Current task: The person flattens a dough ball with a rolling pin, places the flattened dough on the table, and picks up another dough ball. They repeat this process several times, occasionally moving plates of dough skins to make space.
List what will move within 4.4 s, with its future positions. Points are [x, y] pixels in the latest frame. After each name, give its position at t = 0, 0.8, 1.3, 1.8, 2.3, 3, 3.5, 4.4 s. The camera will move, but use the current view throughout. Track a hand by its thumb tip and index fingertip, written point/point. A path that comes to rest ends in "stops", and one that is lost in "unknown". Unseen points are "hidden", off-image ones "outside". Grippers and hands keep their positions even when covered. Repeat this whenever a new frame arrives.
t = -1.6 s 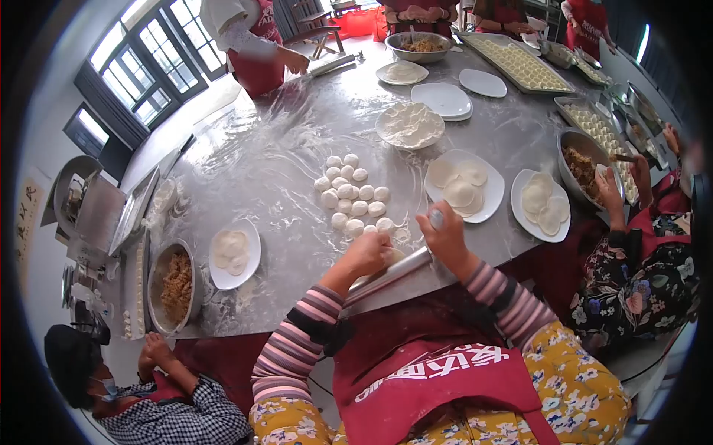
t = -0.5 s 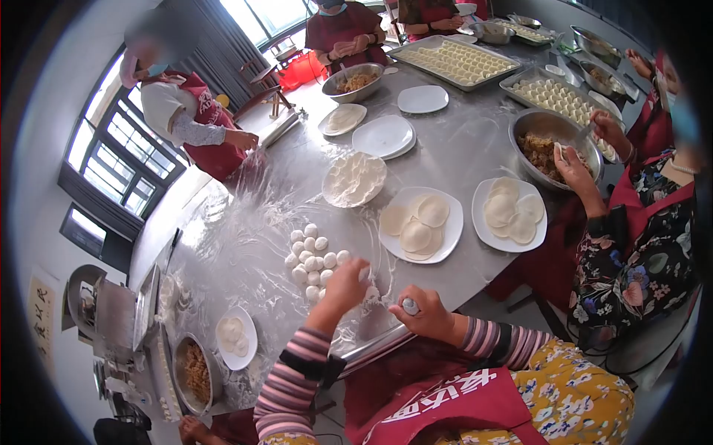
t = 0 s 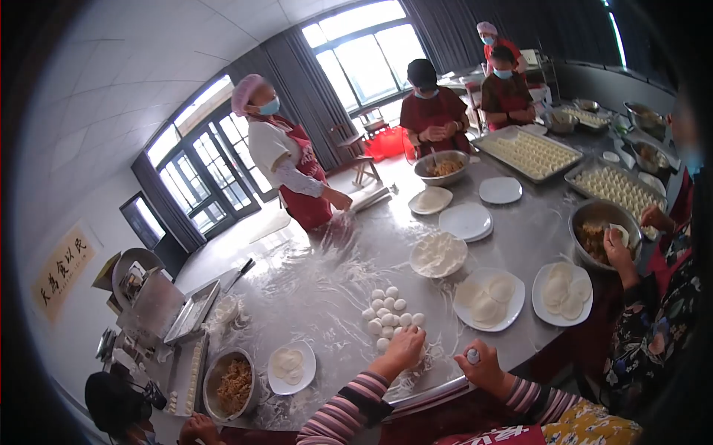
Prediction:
metal rolling pin: [431, 395] [426, 392] [424, 393] [424, 391] [425, 391] [428, 380] [431, 378] [426, 372]
white dough piece: [416, 337] [428, 377] [428, 379] [429, 377] [428, 376] [432, 369] hidden hidden
left hand: [417, 346]/[421, 339] [422, 373]/[420, 372] [420, 378]/[418, 375] [422, 380]/[421, 377] [424, 376]/[420, 375] [432, 367]/[429, 367] [434, 364]/[433, 362] [433, 357]/[430, 357]
right hand: [455, 358]/[468, 354] [450, 346]/[461, 340] [449, 346]/[461, 339] [450, 350]/[461, 343] [450, 347]/[461, 338] [443, 338]/[453, 330] [446, 337]/[456, 330] [437, 329]/[448, 324]

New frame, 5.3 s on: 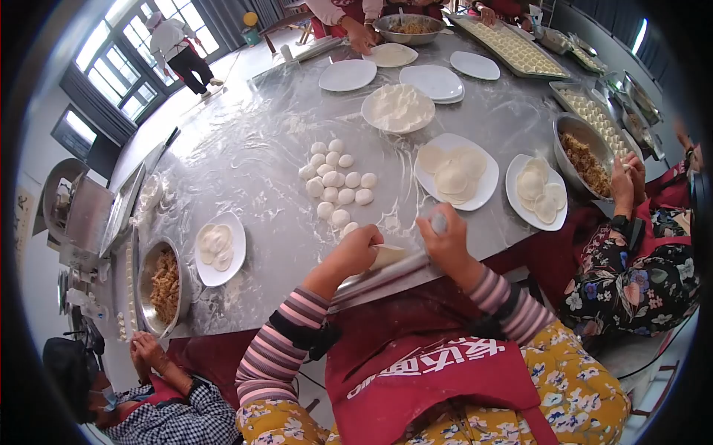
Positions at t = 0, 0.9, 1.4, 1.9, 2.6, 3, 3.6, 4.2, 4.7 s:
metal rolling pin: [385, 275] [406, 273] [399, 282] [392, 281] [387, 263] [385, 261] [389, 277] [387, 275] [383, 268]
white dough piece: [387, 256] [452, 181] stops
white dough piece: [364, 197] [364, 199] [364, 201] [386, 251] hidden hidden [390, 251] stops
left hand: [377, 247]/[377, 243] [396, 186]/[396, 173] [365, 203]/[367, 196] [389, 246]/[386, 239] [388, 243]/[384, 239] [386, 243]/[382, 240] [384, 249]/[381, 247] stops
right hand: [419, 219]/[433, 218] [427, 242]/[439, 235] [430, 241]/[443, 236] [426, 232]/[440, 229] [410, 205]/[424, 197] [403, 200]/[417, 188] [419, 220]/[433, 213] [416, 216]/[430, 208] [409, 209]/[424, 205]

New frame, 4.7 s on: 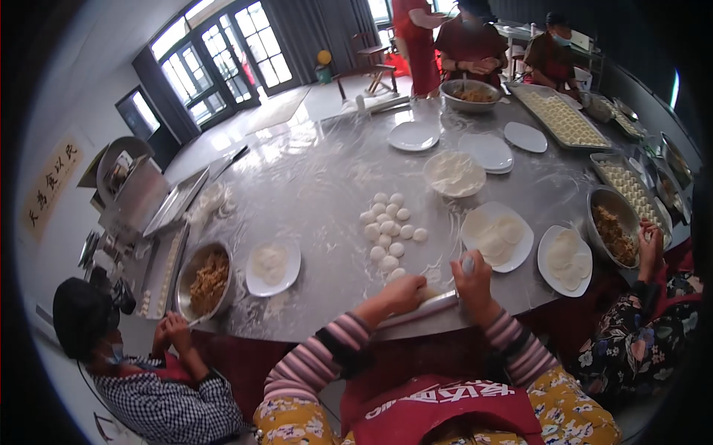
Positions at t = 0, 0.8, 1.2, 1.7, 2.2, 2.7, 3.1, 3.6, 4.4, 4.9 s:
metal rolling pin: [421, 309] [421, 317] [423, 303] [422, 309] [424, 306] [434, 319] [430, 320] [422, 323] stops
white dough piece: [427, 295] [427, 301] [431, 289] [431, 293] [419, 297] [494, 227] stops
white dough piece: hidden [399, 273] [399, 273] [399, 273] [399, 273] [397, 273] [396, 273] [409, 301] [418, 302] [420, 301]
left hand: [424, 293]/[422, 291] [424, 291]/[422, 288] [428, 286]/[425, 283] [425, 291]/[423, 290] [417, 291]/[415, 292] [434, 241]/[433, 232] [397, 282]/[404, 269] [412, 295]/[407, 287] [416, 294]/[415, 292] [415, 293]/[415, 289]
right hand: [452, 262]/[465, 260] [459, 274]/[472, 274] [449, 255]/[461, 254] [454, 262]/[466, 262] [453, 262]/[465, 259] [461, 289]/[475, 284] [460, 290]/[475, 286] [458, 286]/[472, 283] [458, 273]/[470, 273] [459, 281]/[471, 277]

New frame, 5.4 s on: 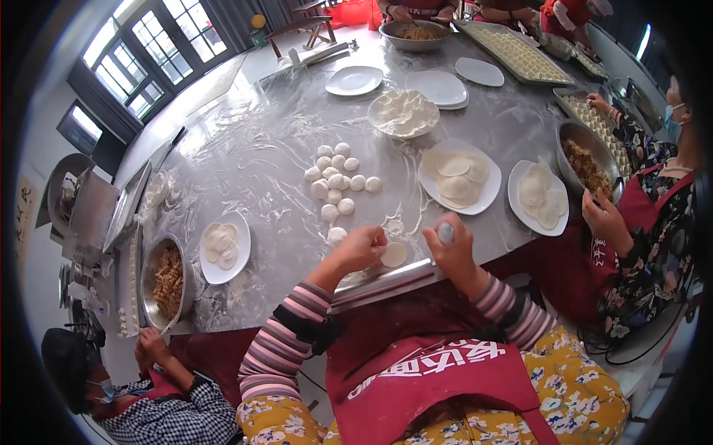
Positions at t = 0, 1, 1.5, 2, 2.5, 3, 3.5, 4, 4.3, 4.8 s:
metal rolling pin: [384, 283] [385, 273] [388, 269] [388, 268] [388, 267] [384, 267] [408, 278] [398, 282] [387, 280] [381, 274]
white dough piece: [392, 255] [394, 251] [395, 249] [394, 247] [395, 249] [387, 249] [430, 208] [455, 187] stops
white dough piece: [336, 236] [336, 236] [336, 236] [336, 236] [336, 236] [336, 236] [343, 237] [348, 239] [373, 247] [381, 254]
left hand: [385, 250]/[383, 249] [386, 250]/[382, 249] [388, 251]/[383, 250] [386, 248]/[383, 247] [387, 246]/[384, 244] [381, 246]/[379, 243] [444, 194]/[440, 196] [342, 252]/[339, 237] [374, 246]/[365, 237] [381, 247]/[379, 244]
right hand: [423, 233]/[439, 226] [415, 216]/[430, 210] [416, 212]/[429, 211] [415, 212]/[429, 208] [414, 212]/[429, 207] [411, 209]/[425, 204] [427, 246]/[442, 237] [424, 240]/[438, 232] [425, 234]/[440, 231] [416, 218]/[431, 212]

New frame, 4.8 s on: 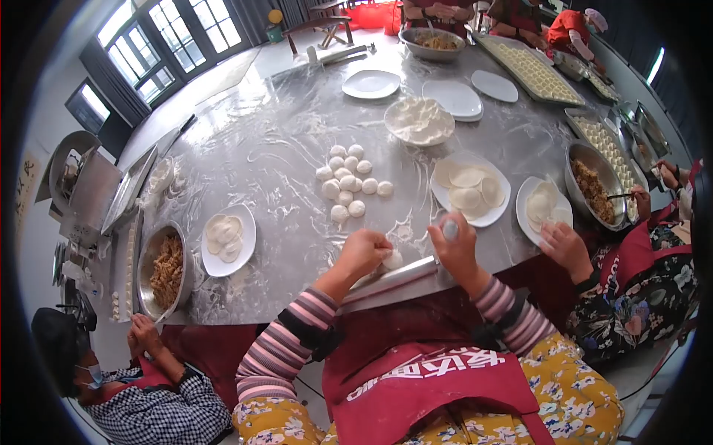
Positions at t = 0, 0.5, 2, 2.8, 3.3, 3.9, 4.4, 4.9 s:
metal rolling pin: [390, 279] [392, 268] [392, 259] [394, 269] [392, 267] [417, 279] [398, 265] [405, 256]
white plate of dough skins: [470, 189] [470, 189] [470, 189] [470, 189] [470, 189] [470, 189] [472, 186] [514, 128]
white dough piece: [391, 259] [396, 250] hidden [401, 249] [398, 248] [448, 195] [469, 180] [509, 122]
left hand: [390, 252]/[388, 249] [391, 251]/[387, 248] [396, 240]/[391, 241] [394, 249]/[390, 249] [392, 248]/[388, 248] [440, 194]/[432, 191] [391, 283]/[390, 264] [389, 278]/[386, 262]
right hand: [429, 225]/[444, 221] [419, 209]/[432, 206] [410, 200]/[423, 195] [423, 212]/[437, 209] [421, 208]/[435, 205] [437, 245]/[451, 235] [453, 212]/[453, 207] [508, 142]/[507, 138]

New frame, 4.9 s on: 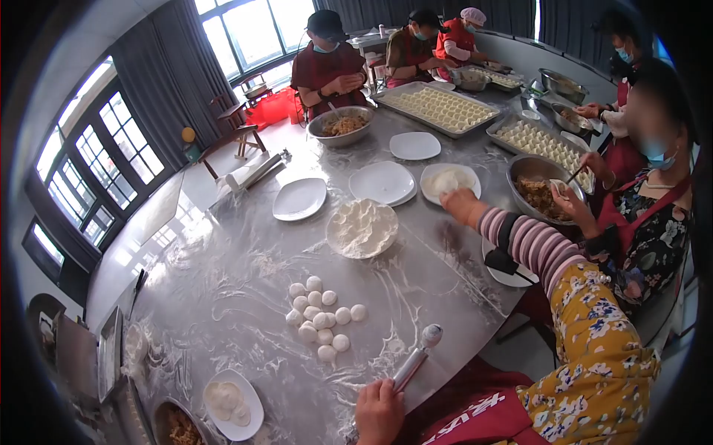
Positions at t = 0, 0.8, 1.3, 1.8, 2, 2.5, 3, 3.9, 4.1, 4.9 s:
metal rolling pin: [405, 370] [398, 365] [394, 362] [387, 379] [385, 384] [388, 394] [395, 388] [399, 393] [390, 383] [393, 381]
empty white plate: [414, 146] [411, 147] [409, 149] [429, 260] [433, 275] stops
white dough piece: [326, 353] [326, 353] [326, 353] [326, 353] [326, 353] [340, 357] [386, 367] [395, 367] [393, 366] [386, 360]

